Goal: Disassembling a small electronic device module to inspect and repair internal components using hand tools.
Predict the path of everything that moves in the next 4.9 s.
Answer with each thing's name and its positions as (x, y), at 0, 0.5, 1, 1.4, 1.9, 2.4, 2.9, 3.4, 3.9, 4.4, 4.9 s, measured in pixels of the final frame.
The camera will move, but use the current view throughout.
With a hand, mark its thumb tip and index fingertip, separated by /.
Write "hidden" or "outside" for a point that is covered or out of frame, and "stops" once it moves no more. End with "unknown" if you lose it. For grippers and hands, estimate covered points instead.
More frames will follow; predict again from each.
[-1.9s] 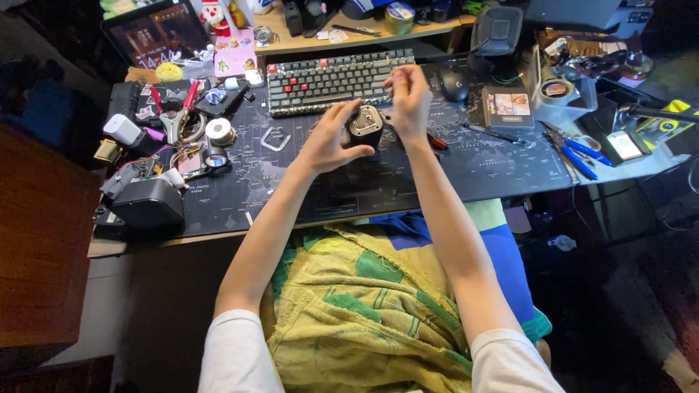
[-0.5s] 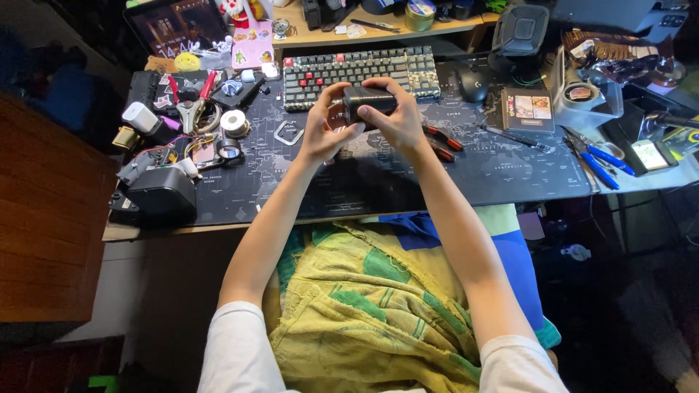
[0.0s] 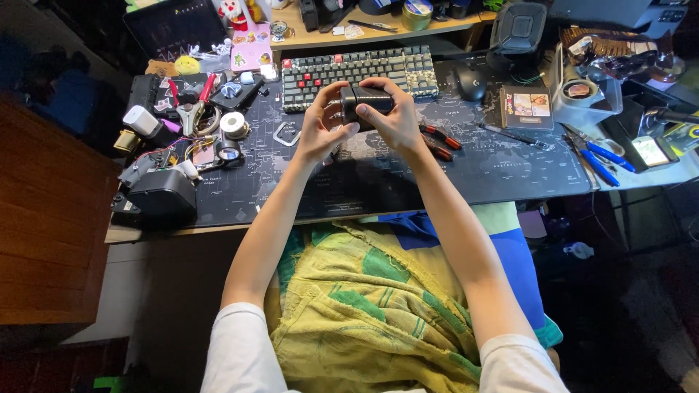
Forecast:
black speaker housing: (372, 104) (373, 109) (384, 105) (384, 108) (386, 105) (387, 114) (389, 125) (390, 124) (391, 129) stops
black speaker cap with blue battery and circuit board: (347, 105) (353, 110) (361, 107) (359, 111) (359, 109) (360, 123) (360, 137) (364, 140) (364, 142) (363, 143) (372, 150)
left hand: (360, 128)/(348, 83) (369, 135)/(356, 84) (376, 136)/(368, 84) (377, 137)/(368, 90) (379, 136)/(364, 87) (376, 139)/(359, 103) (374, 141)/(360, 129) (375, 146)/(368, 135) (371, 147)/(366, 142) (373, 148)/(367, 144) (363, 136)/(369, 142)
right hand: (352, 106)/(360, 84) (358, 91)/(361, 89) (374, 122)/(376, 81) (373, 123)/(376, 89) (376, 119)/(376, 86) (381, 135)/(381, 93) (384, 144)/(381, 110) (388, 146)/(384, 103) (389, 149)/(382, 105) (389, 152)/(381, 107) (398, 155)/(391, 118)

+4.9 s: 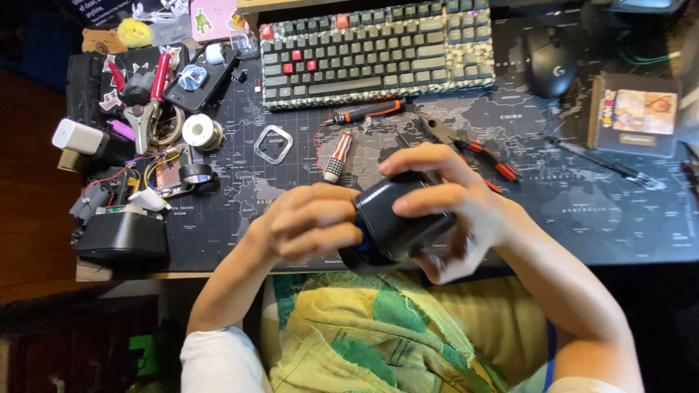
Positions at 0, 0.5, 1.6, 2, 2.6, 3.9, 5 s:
black speaker housing: (402, 216) (406, 239) (418, 225) (413, 231) (412, 215) (393, 203) (418, 206)
black speaker cap with blue battery and circuit board: (364, 251) (365, 269) (367, 272) (369, 282) (368, 275) (358, 255) (373, 265)
left hand: (349, 231)/(360, 231) (339, 274)/(350, 275) (349, 258)/(359, 244) (350, 255)/(362, 255) (337, 255)/(353, 254) (359, 236)/(368, 229) (344, 254)/(348, 270)
right hand: (404, 262)/(395, 210) (447, 290)/(415, 246) (442, 260)/(405, 202) (428, 264)/(393, 211) (438, 241)/(394, 197) (425, 162)/(367, 171) (452, 186)/(386, 173)

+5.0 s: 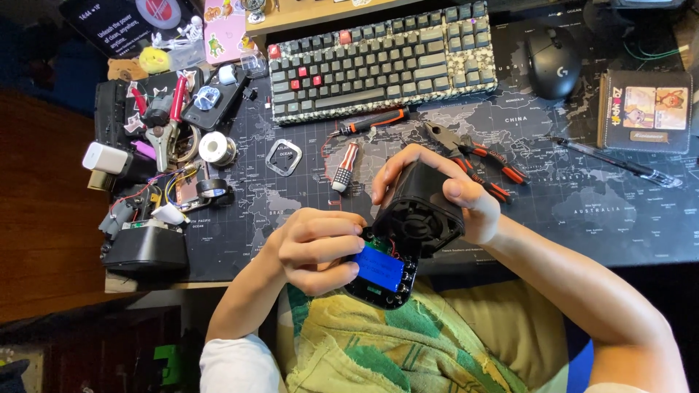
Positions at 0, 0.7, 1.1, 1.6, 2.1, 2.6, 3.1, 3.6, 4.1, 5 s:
black speaker housing: (421, 210) (409, 215) (400, 189) (371, 193) (351, 194) (367, 215) (375, 232) (376, 232) (372, 232) (376, 216)
black speaker cap with blue battery and circuit board: (380, 270) (341, 230) (345, 151) (350, 130) (334, 140) (366, 160) (381, 176) (380, 178) (380, 175) (371, 155)
left hand: (351, 260)/(356, 274) (316, 216)/(324, 213) (330, 201)/(315, 100) (318, 149)/(353, 126) (300, 153)/(349, 137) (331, 168)/(381, 148) (349, 185)/(391, 179) (350, 185)/(394, 183) (349, 182)/(393, 174) (350, 180)/(377, 150)
right hand: (452, 189)/(389, 179) (461, 213)/(412, 170) (440, 214)/(425, 156) (386, 215)/(398, 143) (366, 218)/(383, 153) (378, 182)/(380, 131) (383, 195)/(382, 162) (380, 198)/(375, 166) (381, 192)/(374, 167) (383, 166)/(385, 149)

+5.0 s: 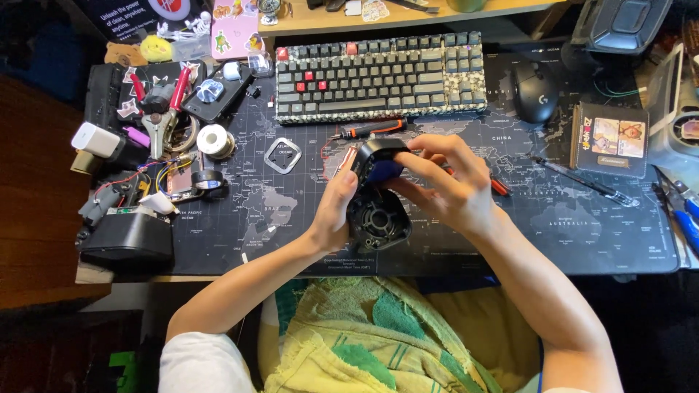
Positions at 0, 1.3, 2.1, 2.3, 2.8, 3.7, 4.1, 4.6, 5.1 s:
black speaker housing: (378, 218) (382, 222) (379, 228) (378, 229) (377, 230) (384, 220) (384, 212) (362, 221) (384, 230)
black speaker cap with blue battery and circuit board: (380, 159) (390, 165) (391, 171) (392, 172) (392, 174) (378, 157) (379, 155) (379, 163) (387, 164)
left hand: (357, 182)/(383, 156) (368, 168)/(390, 183) (366, 181)/(387, 171) (370, 177)/(395, 173) (368, 178)/(390, 179) (365, 171)/(380, 131) (357, 163)/(377, 127) (348, 159)/(374, 126) (358, 182)/(381, 133)
right hand: (392, 170)/(398, 153) (396, 176)/(410, 158) (395, 186)/(411, 168) (396, 188)/(412, 169) (396, 190)/(411, 171) (381, 206)/(392, 146) (387, 189)/(391, 138) (402, 178)/(387, 133) (415, 174)/(400, 128)

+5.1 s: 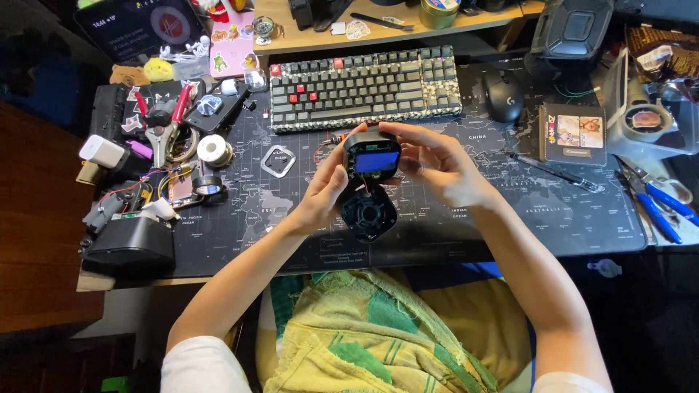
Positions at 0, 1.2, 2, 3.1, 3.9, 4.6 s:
black speaker housing: (368, 212) (368, 212) (368, 212) (368, 212) (378, 200) (376, 225)
black speaker cap with blue battery and circuit board: (372, 155) (375, 155) (373, 168) (386, 158) (407, 139) (404, 163)
left hand: (347, 171)/(365, 128) (362, 183)/(362, 129) (369, 199)/(373, 137) (350, 166)/(375, 145) (365, 234)/(394, 160) (340, 258)/(399, 195)
right hand: (398, 162)/(382, 121) (390, 153)/(378, 116) (383, 159)/(369, 133) (381, 166)/(384, 162) (412, 136)/(406, 131) (405, 174)/(391, 158)

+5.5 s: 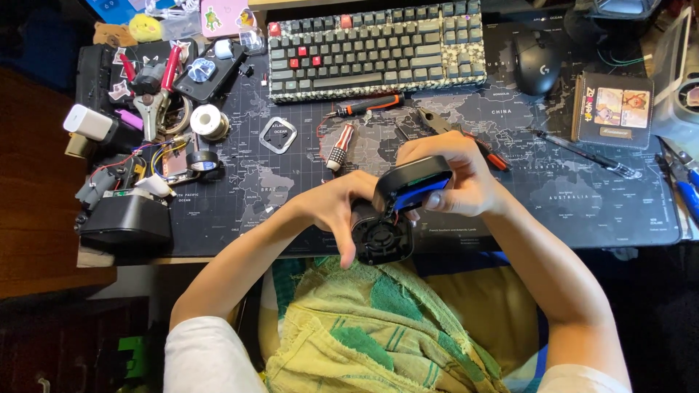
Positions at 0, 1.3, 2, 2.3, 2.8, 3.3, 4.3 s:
black speaker housing: (381, 234) (379, 241) (351, 173) (328, 124) (357, 140) (389, 160) (381, 167)
black speaker cap with blue battery and circuit board: (413, 186) (406, 194) (356, 91) (279, 74) (316, 89) (368, 100) (378, 107)
small metal screwdriver bit: (402, 132) (402, 132) (402, 132) (400, 128) (417, 117) (374, 160) (373, 155)
left hand: (346, 271)/(389, 230) (348, 276)/(386, 239) (316, 196)/(382, 148) (298, 141)/(346, 85) (335, 157)/(370, 105) (355, 137)/(366, 164) (374, 162)/(394, 135)
right hand: (428, 202)/(404, 186) (423, 213)/(398, 196) (455, 100)/(446, 64) (397, 133)/(410, 125) (425, 97)/(411, 82) (378, 155)/(383, 154) (379, 154)/(380, 148)

